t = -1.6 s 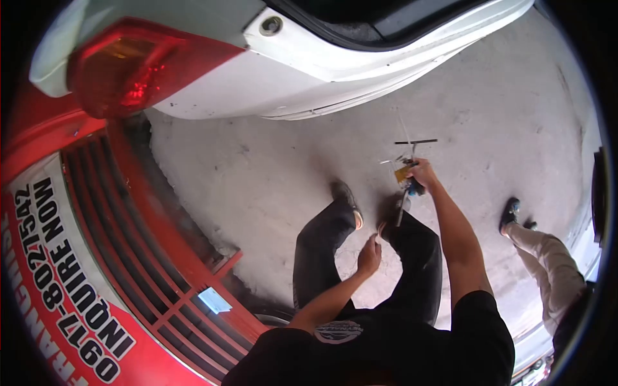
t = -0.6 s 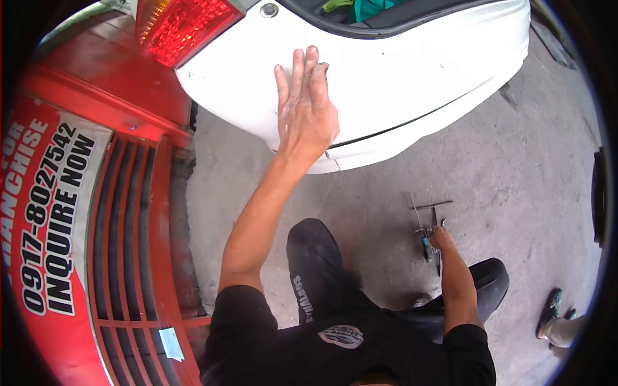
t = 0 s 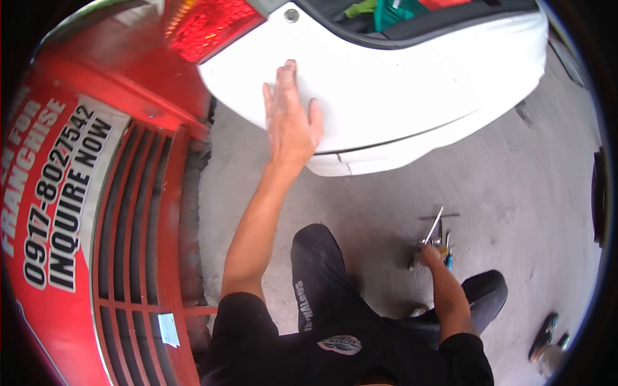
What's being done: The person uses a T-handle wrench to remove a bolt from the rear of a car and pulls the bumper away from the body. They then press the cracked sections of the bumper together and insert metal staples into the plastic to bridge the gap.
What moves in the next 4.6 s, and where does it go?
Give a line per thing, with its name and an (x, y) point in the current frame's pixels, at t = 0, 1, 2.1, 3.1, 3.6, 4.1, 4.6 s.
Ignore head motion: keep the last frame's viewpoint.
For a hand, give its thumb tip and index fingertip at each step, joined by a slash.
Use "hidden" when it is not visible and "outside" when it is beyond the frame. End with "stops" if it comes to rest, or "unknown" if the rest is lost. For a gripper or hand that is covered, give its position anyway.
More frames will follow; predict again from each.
metal T-handle wrench: (440, 234) (440, 234) (440, 234) (457, 242) (279, 47) (247, 23) (204, 19)
long blue-handled screwdriver: (425, 236) (416, 224) (412, 241) (379, 250) stops
left hand: (316, 104)/(295, 62) (306, 126)/(299, 91) (315, 48)/(311, 33) (337, 57)/(334, 44) (402, 51)/(414, 29) (332, 6)/outside outside
right hand: (418, 253)/(420, 245) (417, 231)/(417, 226) (419, 250)/(420, 241) (466, 226)/(469, 217) unknown

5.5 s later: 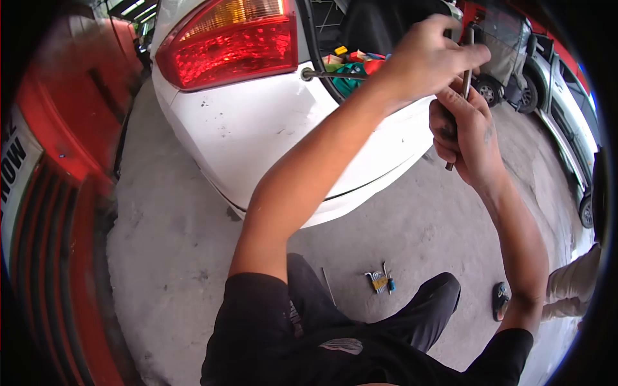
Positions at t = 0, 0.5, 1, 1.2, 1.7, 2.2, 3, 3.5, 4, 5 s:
metal T-handle wrench: (386, 77) (374, 80) (417, 90) (412, 87) (412, 77) (419, 95) (416, 88) (409, 92) (403, 79) (399, 82)
left hand: (474, 47)/(462, 36) (492, 63)/(480, 69) (410, 92)/(408, 79) (409, 87)/(400, 82) (405, 80)/(405, 72) (399, 87)/(407, 84) (404, 85)/(405, 80) (395, 84)/(398, 81) (389, 81)/(392, 79) (386, 91)/(391, 84)
right hand: (440, 80)/(432, 88) (440, 96)/(439, 95) (452, 76)/(438, 42) (474, 105)/(458, 87) (475, 96)/(470, 71) (467, 97)/(461, 74) (460, 101)/(445, 95) (476, 103)/(474, 80) (484, 95)/(478, 78) (458, 99)/(444, 76)

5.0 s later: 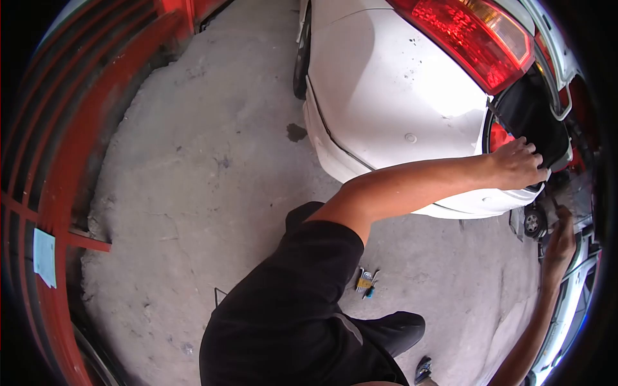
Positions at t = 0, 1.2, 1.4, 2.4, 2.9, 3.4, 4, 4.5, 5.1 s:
metal T-handle wrench: (541, 179) (542, 179) (545, 179) (551, 190) (544, 180) (545, 186) (538, 204) (534, 257) (375, 281)
left hand: (529, 173)/(533, 173) (530, 178)/(529, 173) (533, 177)/(532, 172) (532, 181)/(532, 176) (540, 179)/(540, 174) (536, 171)/(539, 169) (504, 128)/(515, 129) (497, 115)/(495, 110) (359, 263)/(357, 261)
right hand: (555, 221)/(557, 201) (567, 216)/(570, 200) (570, 225)/(574, 212) (569, 227)/(570, 214) (558, 223)/(565, 211) (554, 262)/(565, 256) (539, 191)/(532, 175) (535, 254)/(530, 236) (377, 275)/(372, 280)

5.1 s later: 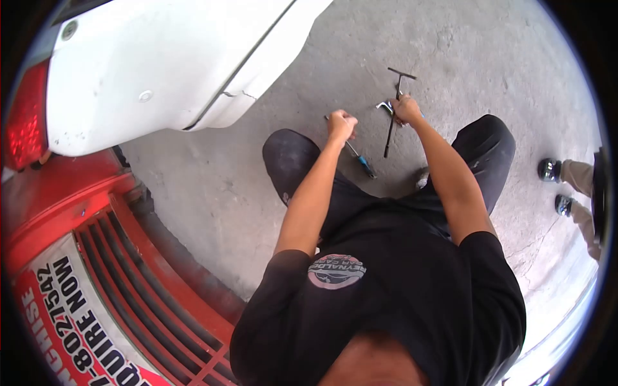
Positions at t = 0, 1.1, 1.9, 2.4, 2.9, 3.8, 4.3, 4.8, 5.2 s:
metal T-handle wrench: (396, 104) (384, 124) stops
cracked white lower bumper section: (241, 95) (241, 95) (241, 95) (241, 95) (241, 95) (241, 95) (243, 91) (242, 97) (255, 95)
left hand: (355, 118)/(352, 117) (124, 173)/(129, 173) (85, 139)/(82, 128) (83, 153)/(84, 149) (80, 164)/(81, 155) (115, 148)/(110, 149) (170, 122)/(184, 113) (173, 120)/(181, 116) (184, 131)/(195, 120)
right hand: (390, 98)/(395, 104) outside outside outside unknown

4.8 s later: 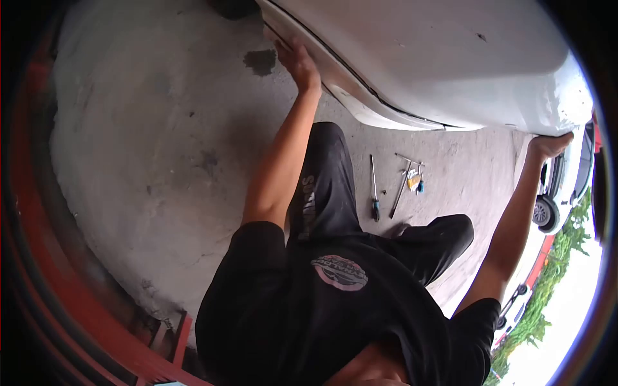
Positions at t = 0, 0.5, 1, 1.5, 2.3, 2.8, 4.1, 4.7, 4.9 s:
cracked white lower bumper section: (415, 123) (410, 124) (417, 122) (405, 111) (402, 113) (398, 115) (419, 122) (426, 126) (439, 137)
left hand: (293, 38)/(274, 37) (348, 84)/(315, 69) (368, 99)/(339, 74) (363, 91)/(349, 76) (412, 123)/(418, 107) (411, 121)/(414, 107) (392, 121)/(356, 102) (391, 112)/(365, 103) (399, 113)/(378, 100)
right hand: (563, 125)/(563, 121) (559, 121)/(564, 119) (566, 144)/(568, 133) (450, 118)/(453, 117) (452, 118)/(456, 117) (453, 119)/(457, 119) (421, 121)/(415, 116) (426, 123)/(414, 116) (429, 128)/(413, 115)

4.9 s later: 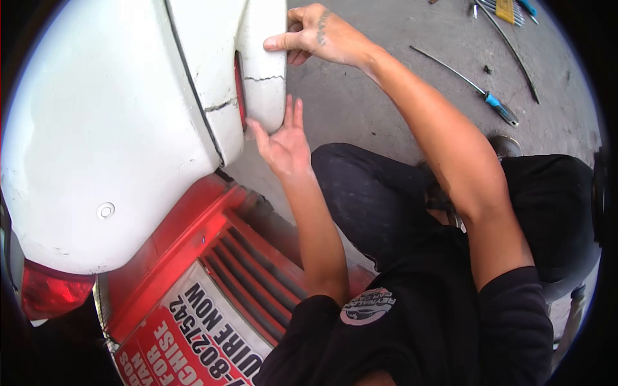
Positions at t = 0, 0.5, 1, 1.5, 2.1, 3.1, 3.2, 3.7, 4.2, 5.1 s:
cracked white lower bumper section: (241, 85) (240, 85) (244, 86) (241, 88) (239, 88) (232, 94) (232, 94) (237, 90) (252, 77) (238, 85)
left hand: (246, 120)/(260, 96) (244, 99)/(251, 92) (243, 100)/(257, 94) (242, 98)/(258, 92) (245, 106)/(262, 98) (219, 159)/(232, 122) (219, 159)/(230, 120) (232, 154)/(251, 123) (199, 155)/(196, 132) (219, 160)/(217, 145)
right hand: (268, 42)/(280, 29) (264, 43)/(281, 34) outside outside (250, 44)/(284, 5) (217, 57)/outside (210, 66)/outside (214, 70)/outside (211, 81)/outside (211, 79)/outside

